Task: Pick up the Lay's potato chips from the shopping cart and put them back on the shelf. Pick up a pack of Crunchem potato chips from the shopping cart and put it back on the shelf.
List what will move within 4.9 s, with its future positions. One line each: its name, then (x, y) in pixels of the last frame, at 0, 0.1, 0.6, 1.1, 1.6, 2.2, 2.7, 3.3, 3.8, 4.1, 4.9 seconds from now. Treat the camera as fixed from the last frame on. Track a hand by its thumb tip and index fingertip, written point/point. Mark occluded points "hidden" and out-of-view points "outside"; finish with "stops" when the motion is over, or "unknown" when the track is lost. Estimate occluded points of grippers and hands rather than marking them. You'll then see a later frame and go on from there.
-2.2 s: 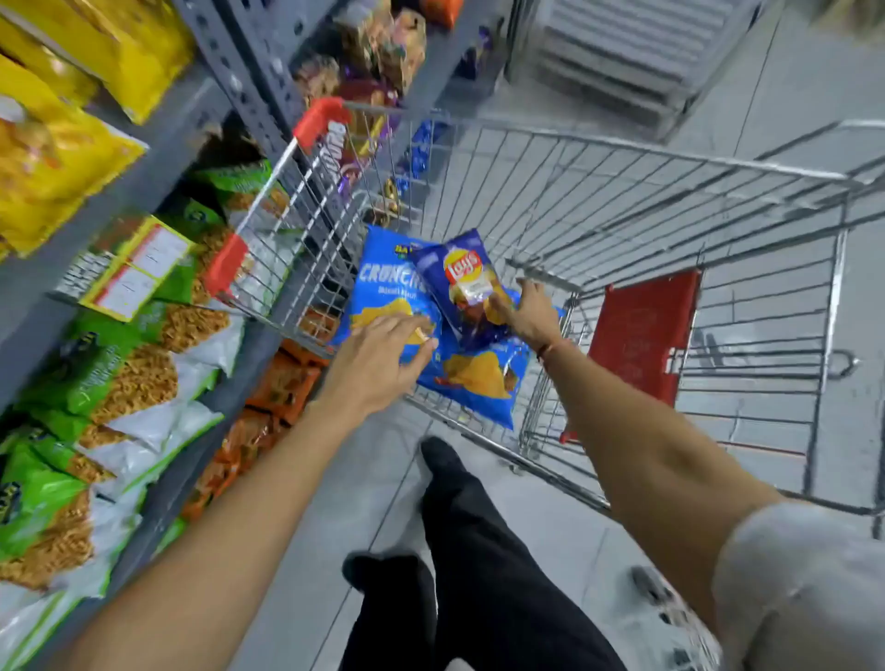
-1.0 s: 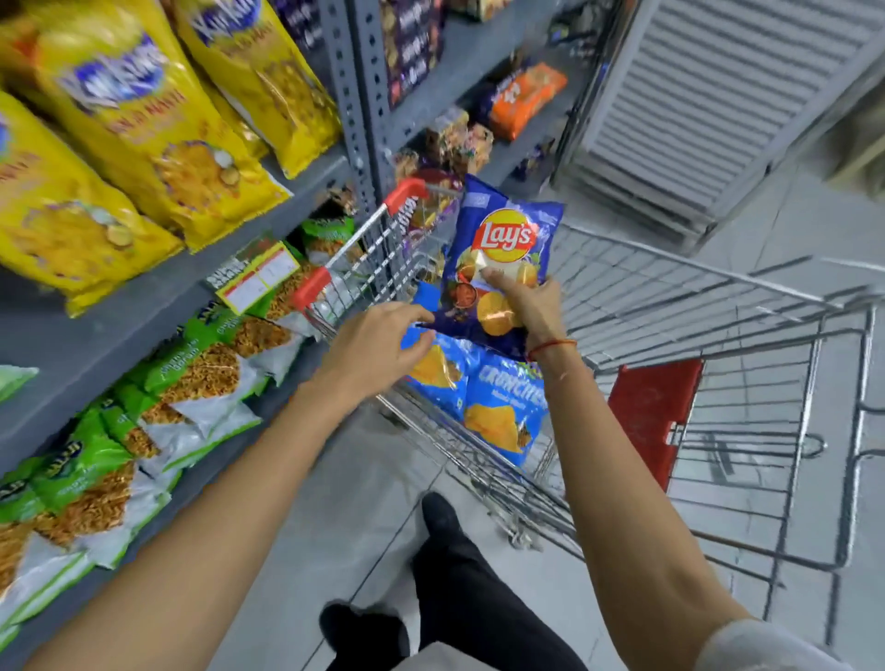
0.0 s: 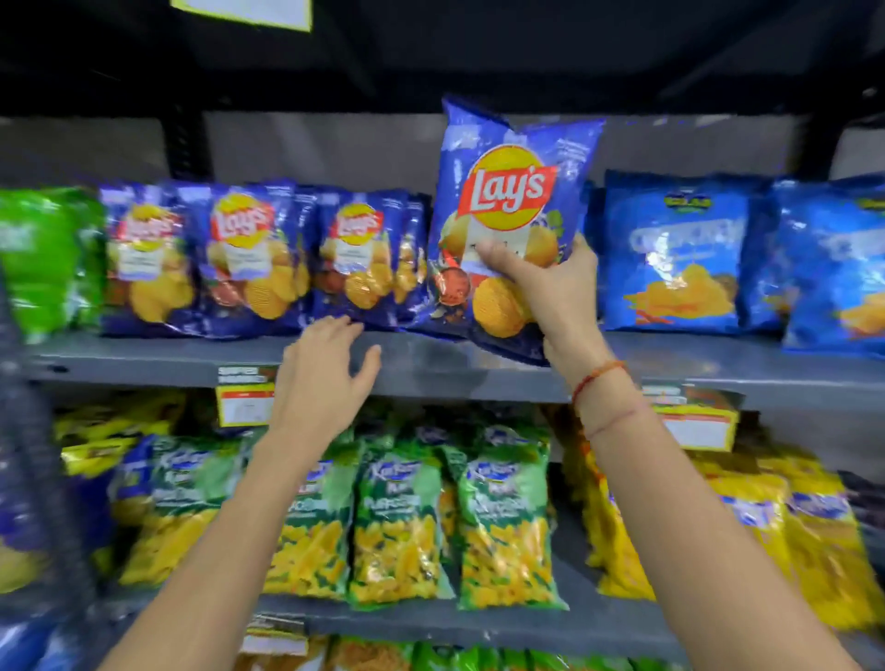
dark blue Lay's chips bag: (506, 228) (454, 233) (386, 269) stops
blue Balaji Crunchem chips bag: outside outside outside outside outside outside outside outside outside outside (670, 268)
left hand: (375, 350)/(355, 328) (366, 353)/(345, 335) (355, 372)/(343, 352) (365, 374)/(350, 350) (686, 596)/(674, 560) outside outside outside outside outside (719, 267)/(690, 250)
right hand: (477, 252)/(511, 231) (420, 252)/(457, 230) (347, 272)/(400, 252) (453, 296)/(478, 284) (816, 615)/(834, 612) outside outside outside outside outside (775, 266)/(806, 237)

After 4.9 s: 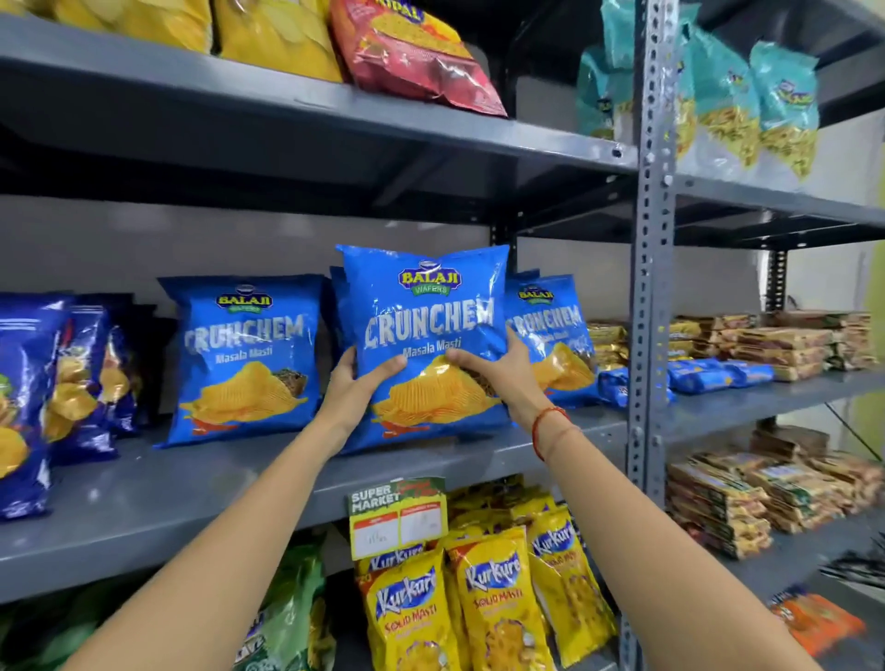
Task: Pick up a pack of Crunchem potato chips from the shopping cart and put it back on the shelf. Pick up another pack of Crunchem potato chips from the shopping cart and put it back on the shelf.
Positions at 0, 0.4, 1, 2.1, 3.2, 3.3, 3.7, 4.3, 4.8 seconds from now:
blue Balaji Crunchem chips bag: (423, 346) (413, 361) (426, 361) stops
blue Balaji Crunchem chips bag: hidden hidden hidden outside outside outside (569, 450) (261, 339) (241, 371)
left hand: (404, 360)/(387, 344) (397, 373)/(369, 370) (571, 544)/(563, 510) outside outside outside/(699, 669) (540, 530)/(498, 447) (229, 401)/(198, 350) (222, 413)/(184, 387)
right hand: (447, 355)/(473, 326) (434, 365)/(457, 352) (632, 510)/(648, 500) outside outside outside (593, 500)/(607, 465) (284, 363)/(321, 338) (246, 378)/(297, 356)

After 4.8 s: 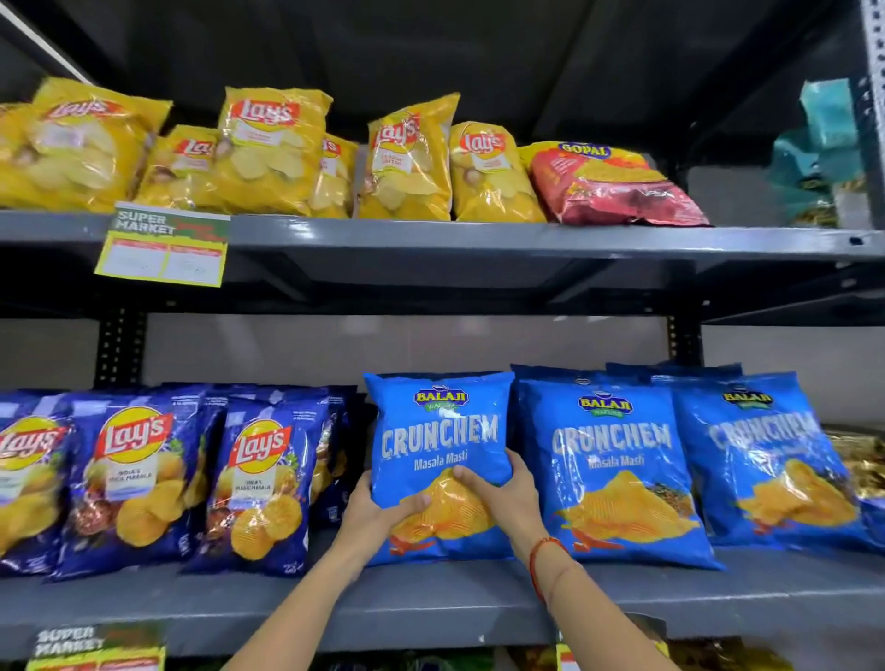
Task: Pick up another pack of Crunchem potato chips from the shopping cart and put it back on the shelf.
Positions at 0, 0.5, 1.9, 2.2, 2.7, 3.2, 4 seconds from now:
left hand: (430, 503)/(398, 472) (386, 536)/(352, 475) (251, 624)/(241, 595) (298, 565)/(290, 536) (409, 428)/(391, 437) (431, 444)/(397, 428) (595, 454)/(530, 431)
right hand: (451, 471)/(487, 451) (447, 473)/(503, 438) (260, 514)/(314, 469) (369, 450)/(397, 427) (461, 431)/(500, 435) (466, 443)/(490, 428) (650, 433)/(691, 446)

